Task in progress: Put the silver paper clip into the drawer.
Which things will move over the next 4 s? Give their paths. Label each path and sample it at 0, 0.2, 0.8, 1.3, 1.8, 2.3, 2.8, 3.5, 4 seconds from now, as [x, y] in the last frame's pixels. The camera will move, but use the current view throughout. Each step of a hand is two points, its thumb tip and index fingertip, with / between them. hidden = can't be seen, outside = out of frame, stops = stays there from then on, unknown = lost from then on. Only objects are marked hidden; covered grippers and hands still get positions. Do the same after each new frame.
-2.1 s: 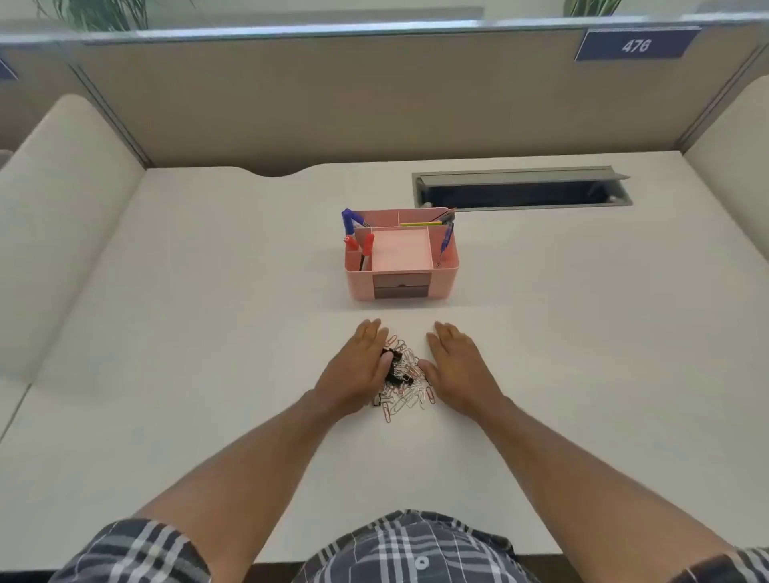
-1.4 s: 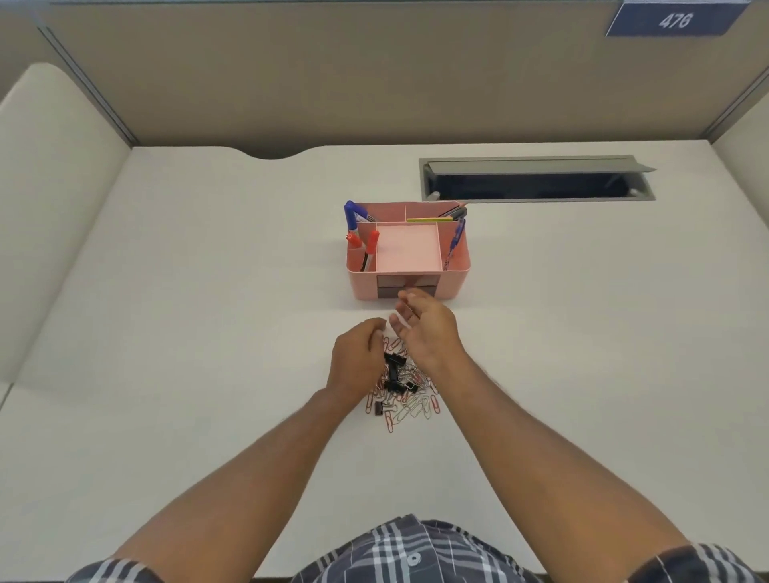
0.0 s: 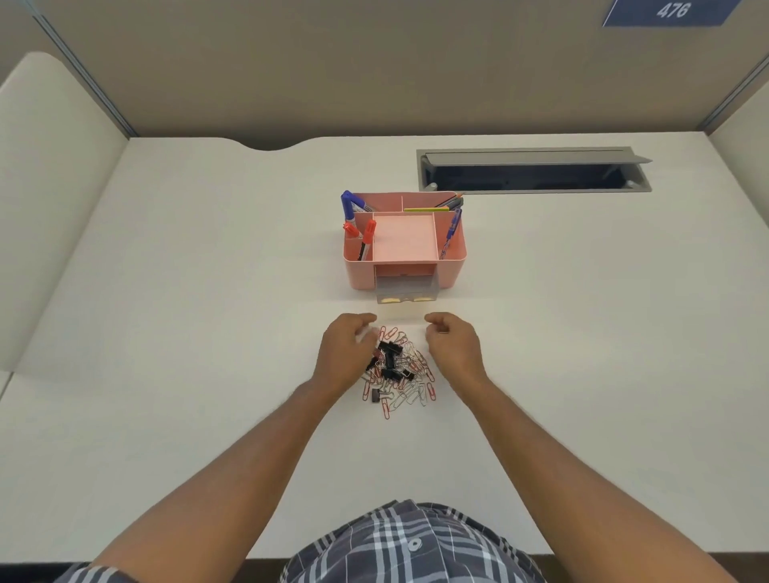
silver paper clip: hidden hidden [415, 333] [418, 335] [419, 342] [419, 342] [416, 297] [408, 285] [408, 285]
red paper clip: hidden hidden [382, 334] [382, 334] [377, 337] [375, 338] [387, 298] hidden hidden
left hand: [375, 328]/[375, 316] [388, 355]/[388, 340] [373, 343]/[376, 329] [378, 335]/[382, 322] [370, 336]/[373, 338] [362, 344]/[369, 345] [374, 298]/[383, 298] [378, 322]/[385, 317] [399, 337]/[392, 326]
right hand: [435, 330]/[426, 318] [416, 358]/[408, 342] [436, 348]/[424, 340] [425, 338]/[419, 325] [431, 342]/[425, 346] [429, 345]/[424, 346] [425, 300]/[418, 296] [415, 320]/[406, 319] [410, 340]/[403, 335]

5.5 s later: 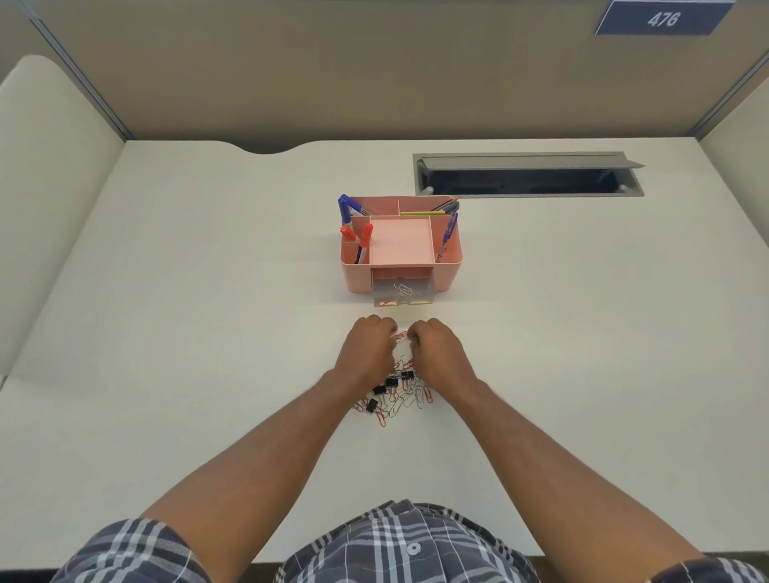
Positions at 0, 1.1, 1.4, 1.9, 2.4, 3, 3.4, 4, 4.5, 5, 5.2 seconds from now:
red paper clip: [398, 335] [391, 332] [393, 332] [392, 331] [394, 282] hidden hidden hidden hidden hidden hidden
red paper clip: hidden [405, 347] [405, 347] [411, 338] [414, 281] hidden hidden hidden hidden hidden hidden
red paper clip: hidden hidden hidden hidden hidden hidden hidden [394, 352] [392, 336] [387, 282] hidden
red paper clip: hidden hidden hidden hidden hidden hidden [413, 361] [412, 352] [416, 343] [410, 277] [410, 281]
left hand: [391, 339]/[392, 329] [384, 332]/[382, 332] [385, 332]/[384, 335] [384, 334]/[385, 340] [382, 286]/[391, 286] [387, 323]/[393, 319] [391, 362]/[394, 354] [388, 348]/[395, 343] [384, 329]/[391, 329] [380, 279]/[387, 276] [378, 279]/[386, 274]
right hand: [421, 341]/[412, 335] [415, 345]/[418, 348] [417, 349]/[416, 348] [420, 345]/[417, 347] [426, 281]/[415, 283] [433, 318]/[421, 312] [416, 364]/[415, 351] [423, 349]/[413, 345] [418, 336]/[411, 335] [417, 266]/[409, 263] [419, 268]/[409, 263]

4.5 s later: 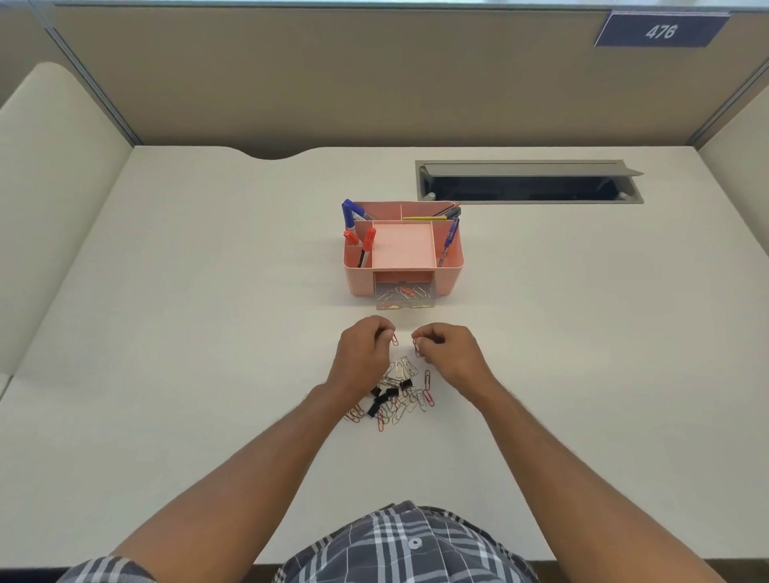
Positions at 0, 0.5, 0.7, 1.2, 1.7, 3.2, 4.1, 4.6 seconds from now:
red paper clip: [394, 339] [389, 285] hidden hidden hidden hidden hidden hidden
red paper clip: [417, 346] [412, 280] [412, 284] hidden hidden hidden hidden hidden
left hand: [386, 331]/[393, 332] [382, 282]/[389, 279] [380, 282]/[389, 277] [360, 347]/[366, 339] [367, 352]/[365, 358] [378, 286]/[390, 283] [403, 360]/[401, 359] [392, 357]/[395, 364]
right hand: [420, 340]/[412, 338] [419, 270]/[411, 267] [421, 272]/[411, 266] [413, 362]/[420, 359] [418, 359]/[416, 358] [414, 271]/[406, 274] [434, 363]/[429, 367] [421, 359]/[424, 362]

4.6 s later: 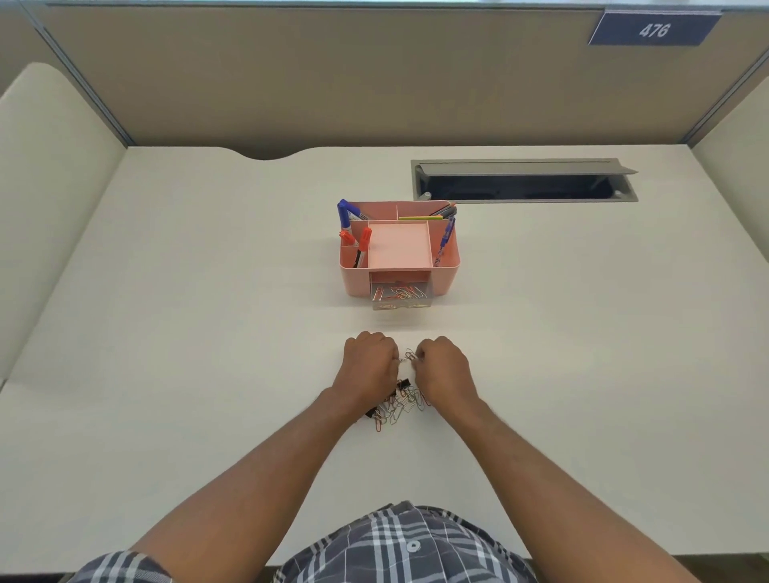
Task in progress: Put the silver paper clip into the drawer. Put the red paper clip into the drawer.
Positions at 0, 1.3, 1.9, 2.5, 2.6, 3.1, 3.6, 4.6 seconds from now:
small bunch of paper clips: [411, 356] [408, 288] hidden hidden hidden hidden hidden hidden
black binder clip: [402, 383] [402, 383] [403, 385] [420, 361] stops
black binder clip: hidden [367, 373] [367, 373] [388, 354] stops
left hand: [389, 357]/[392, 364] [378, 288]/[388, 286] [355, 383]/[371, 363] [362, 362]/[377, 349] [350, 378]/[370, 355] [361, 386]/[369, 374] [354, 376]/[367, 365] [362, 368]/[363, 375]
right hand: [418, 359]/[421, 362] [419, 282]/[409, 287] [394, 390]/[390, 368] [435, 355]/[429, 354] [432, 369]/[431, 370] [415, 381]/[411, 375] [423, 382]/[416, 374] [425, 380]/[421, 380]

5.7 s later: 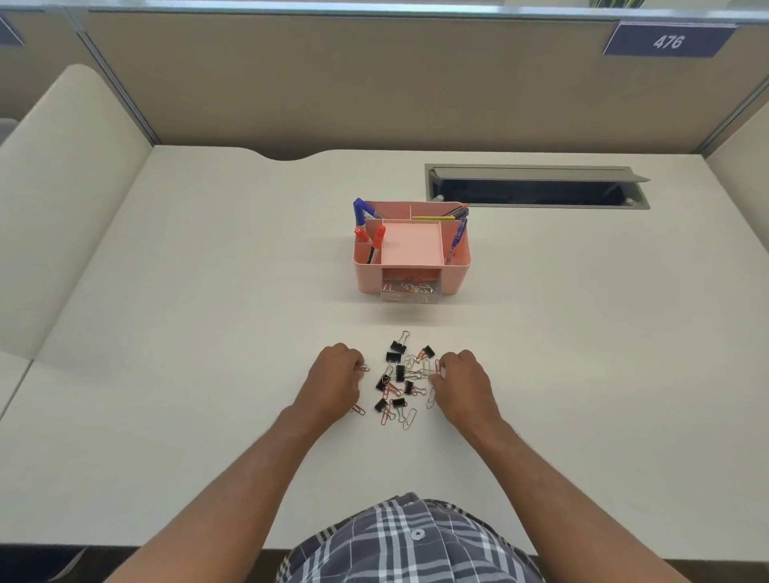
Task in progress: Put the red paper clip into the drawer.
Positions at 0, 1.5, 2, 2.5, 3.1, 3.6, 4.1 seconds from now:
red paper clip: [363, 368] [402, 283] hidden hidden hidden hidden hidden
left hand: [357, 367]/[361, 364] [390, 284]/[403, 275] [390, 333]/[398, 326] [371, 356]/[382, 347] [407, 359]/[401, 356] [398, 365]/[397, 365] [393, 349]/[394, 355]
right hand: [437, 371]/[444, 370] [438, 278]/[429, 283] [438, 338]/[431, 340] [423, 372]/[423, 367] [437, 368]/[431, 373] [432, 365]/[428, 369] [430, 354]/[424, 354]

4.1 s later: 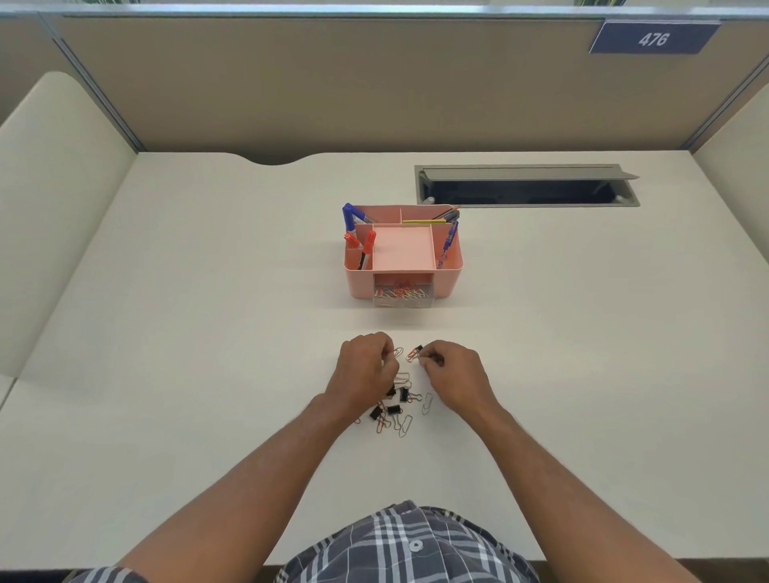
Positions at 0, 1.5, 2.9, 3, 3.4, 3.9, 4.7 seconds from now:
red paper clip: hidden hidden [399, 374] [399, 373] [397, 373] [395, 371] [384, 365]
black binder clip: [419, 350] [422, 352] [440, 344] stops
black binder clip: hidden hidden [373, 360] [373, 361] [374, 363] [367, 376] [367, 376]
left hand: [387, 356]/[388, 361] [385, 352]/[391, 344] [364, 378]/[361, 370] [366, 378]/[362, 368] [358, 367]/[362, 363] [341, 369]/[356, 345] [335, 360]/[356, 331]
right hand: [424, 359]/[418, 360] [427, 355]/[423, 352] [412, 365]/[409, 373] [409, 366]/[408, 374] [406, 370]/[410, 376] [415, 371]/[408, 375] [396, 366]/[387, 369]

